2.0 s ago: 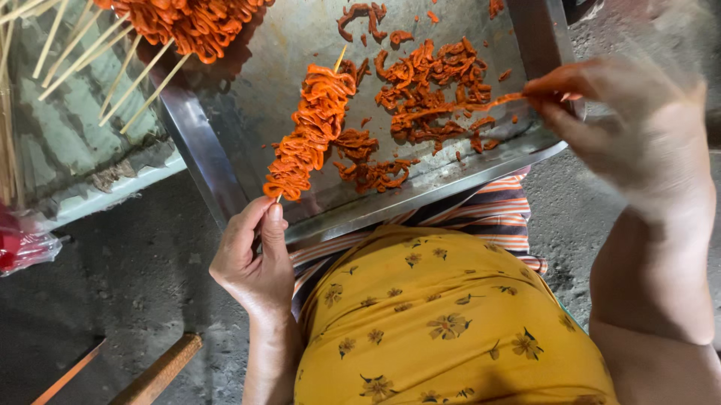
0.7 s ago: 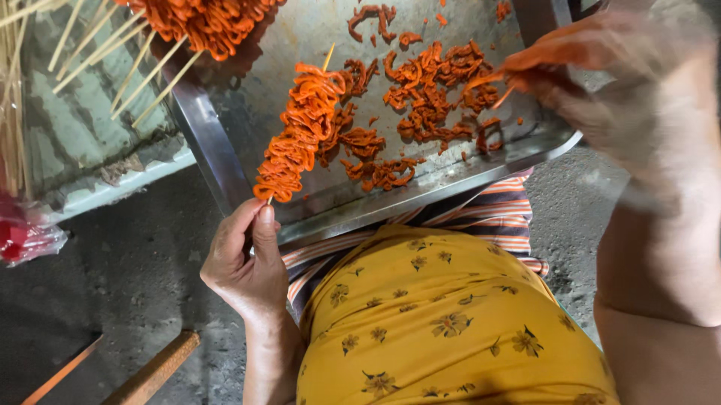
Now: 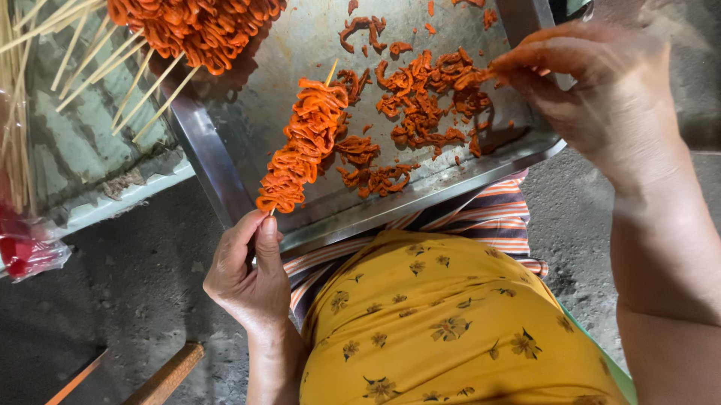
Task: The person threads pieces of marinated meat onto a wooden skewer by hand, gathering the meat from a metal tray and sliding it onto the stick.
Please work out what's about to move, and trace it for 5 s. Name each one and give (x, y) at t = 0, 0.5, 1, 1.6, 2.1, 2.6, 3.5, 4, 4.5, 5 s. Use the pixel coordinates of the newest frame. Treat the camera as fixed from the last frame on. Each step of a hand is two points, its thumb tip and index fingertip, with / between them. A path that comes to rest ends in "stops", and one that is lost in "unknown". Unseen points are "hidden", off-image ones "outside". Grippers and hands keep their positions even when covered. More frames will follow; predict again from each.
wooden skewer loaded with orange meat: (302, 145) (312, 150) (302, 147) (314, 151) (359, 168) (371, 162) (370, 168) (368, 165) (368, 167) (366, 173)
strip of orange marinated meat: (475, 77) (446, 105) (468, 97) (443, 96) (437, 106) (427, 110) (427, 108) (420, 107) (420, 106) (412, 110)
left hand: (272, 220)/(261, 213) (277, 224)/(266, 218) (268, 221)/(257, 214) (276, 222)/(265, 215) (313, 229)/(309, 219) (320, 227)/(312, 217) (323, 228)/(316, 217) (321, 228)/(314, 218) (319, 228)/(311, 217) (319, 234)/(311, 221)
right hand: (513, 75)/(506, 62) (478, 110)/(473, 90) (498, 102)/(496, 88) (457, 96)/(461, 86) (468, 100)/(456, 81) (454, 104)/(444, 87) (453, 94)/(448, 80) (449, 93)/(445, 77) (444, 90)/(438, 77) (435, 106)/(436, 90)

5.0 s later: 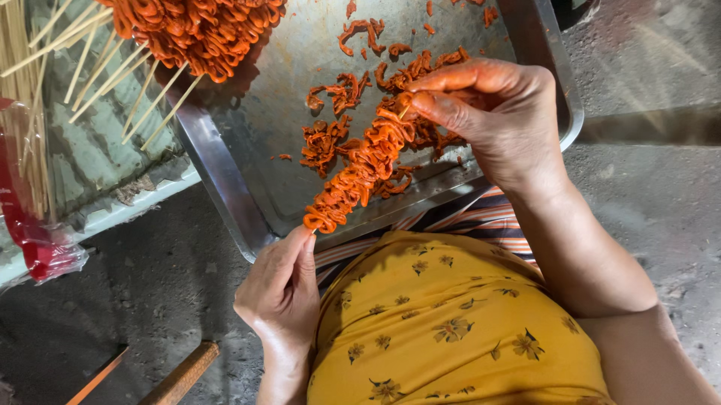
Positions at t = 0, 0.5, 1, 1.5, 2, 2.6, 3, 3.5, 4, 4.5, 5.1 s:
wooden skewer loaded with orange meat: (358, 173) (361, 166) (358, 159) (362, 162) (360, 161) (364, 168) (362, 163) (356, 164) (364, 161) stops
strip of orange marinated meat: (402, 108) (406, 113) (396, 105) (406, 93) (401, 106) (403, 120) (404, 107) (401, 109) (403, 106) (401, 105) (404, 98)
right hand: (426, 104)/(427, 86) (432, 103)/(429, 91) (456, 82)/(445, 77) (434, 82)/(428, 71) (425, 108)/(421, 86) (433, 106)/(434, 95) (437, 91)/(432, 82) (437, 98)/(430, 87) (438, 107)/(433, 83) (429, 112)/(427, 88) (453, 89)/(442, 56)

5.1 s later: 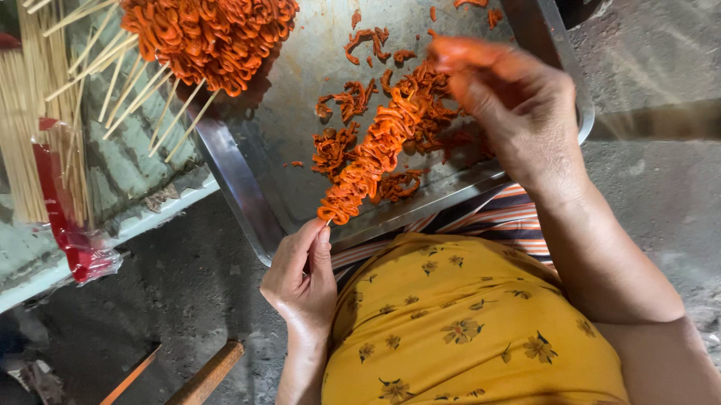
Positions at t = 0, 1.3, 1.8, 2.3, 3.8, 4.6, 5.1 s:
wooden skewer loaded with orange meat: (372, 160) (373, 161) (372, 165) (381, 175) (369, 164) stops
strip of orange marinated meat: (410, 101) (406, 107) (401, 111) (417, 120) (407, 112) (402, 112) (399, 112)
right hand: (457, 91)/(446, 60) (443, 103)/(435, 85) (436, 112)/(431, 98) (435, 104)/(415, 90) (436, 107)/(436, 90) (431, 114)/(432, 93) (426, 119)/(429, 99)

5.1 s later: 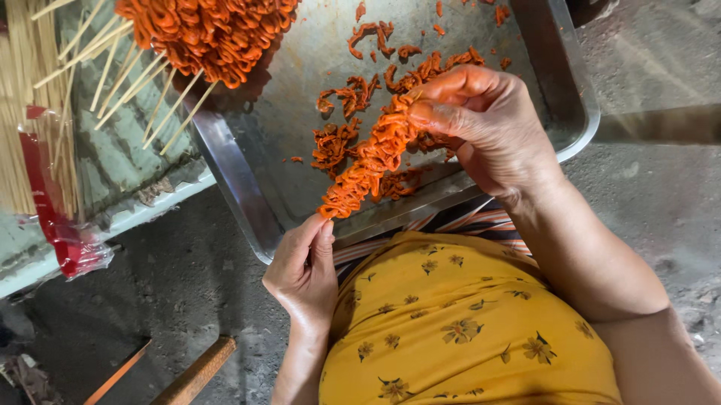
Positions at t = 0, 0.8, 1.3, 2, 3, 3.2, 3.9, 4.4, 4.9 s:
wooden skewer loaded with orange meat: (373, 156) (315, 114) (288, 117) (288, 114) (304, 107) (306, 110) (309, 110) (333, 123) (365, 145)
strip of orange marinated meat: hidden hidden hidden hidden hidden hidden hidden (421, 96) (421, 74)
left hand: (330, 225)/(321, 215) (285, 203)/(279, 196) (276, 205)/(265, 196) (276, 204)/(268, 196) (279, 203)/(271, 195) (280, 204)/(272, 196) (282, 206)/(274, 196) (295, 207)/(289, 200) (317, 211)/(309, 204)
right hand: (431, 116)/(433, 95) (448, 94)/(451, 47) (361, 159)/(342, 144) (347, 165)/(322, 148) (405, 77)/(406, 69) (413, 82)/(416, 78) (415, 82)/(415, 70) (438, 90)/(432, 57) (458, 63)/(446, 56)

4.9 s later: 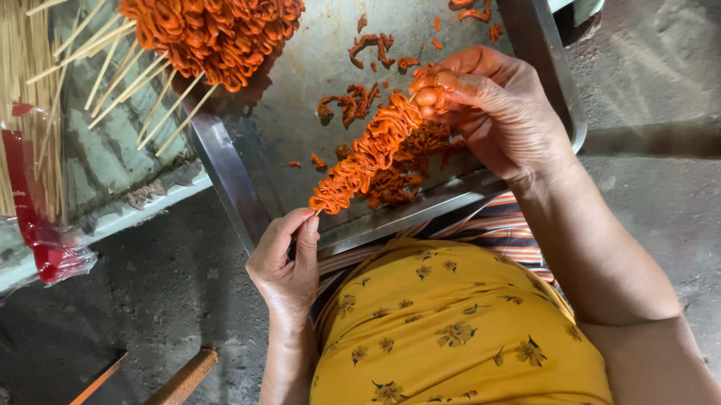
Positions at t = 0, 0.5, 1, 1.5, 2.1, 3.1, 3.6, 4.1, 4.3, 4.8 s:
wooden skewer loaded with orange meat: (366, 154) (365, 149) (366, 150) (368, 152) (354, 145) (344, 143) (330, 136) (332, 135) (341, 137) (341, 141)
strip of orange marinated meat: (425, 88) (408, 97) (406, 98) (406, 101) (386, 94) (374, 90) hidden hidden hidden hidden
small piece of orange marinated meat: hidden hidden hidden hidden hidden hidden hidden hidden (390, 28) (379, 78)
left hand: (317, 218)/(310, 211) (314, 216)/(307, 208) (314, 216)/(307, 208) (316, 218)/(308, 207) (310, 216)/(304, 206) (297, 217)/(295, 209) (292, 214)/(289, 206) (293, 213)/(290, 205) (298, 213)/(295, 205) (299, 216)/(294, 209)
right hand: (461, 79)/(448, 72) (441, 92)/(434, 76) (439, 92)/(430, 77) (438, 99)/(430, 79) (415, 113)/(412, 75) (405, 112)/(395, 84) unknown

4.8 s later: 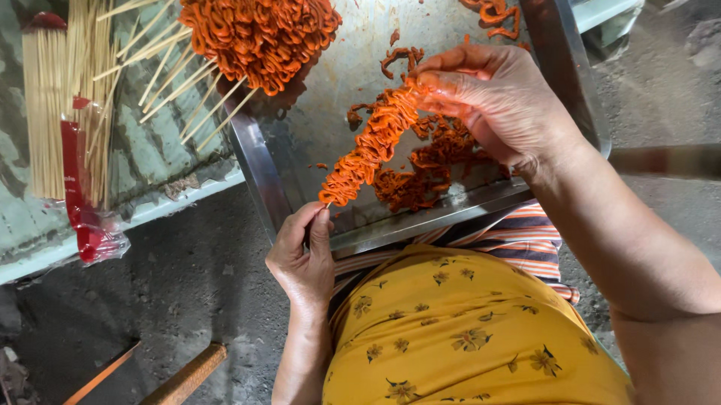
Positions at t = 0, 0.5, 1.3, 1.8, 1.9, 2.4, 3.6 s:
wooden skewer loaded with orange meat: (371, 145) (368, 146) (365, 123) (367, 122) (369, 118) (259, 88) outside
small piece of orange marinated meat: (412, 87) (403, 92) (387, 60) (396, 58) (395, 56) hidden hidden
left hand: (326, 213)/(322, 206) (324, 214)/(319, 206) (327, 205)/(322, 196) (333, 204)/(322, 193) (332, 203)/(323, 191) (257, 175)/(268, 164) (127, 41)/(130, 41)
right hand: (439, 81)/(430, 65) (425, 92)/(422, 72) (374, 171)/(376, 113) (343, 162)/(341, 124) (359, 180)/(365, 141) (449, 153)/(452, 133) (450, 152)/(451, 138)

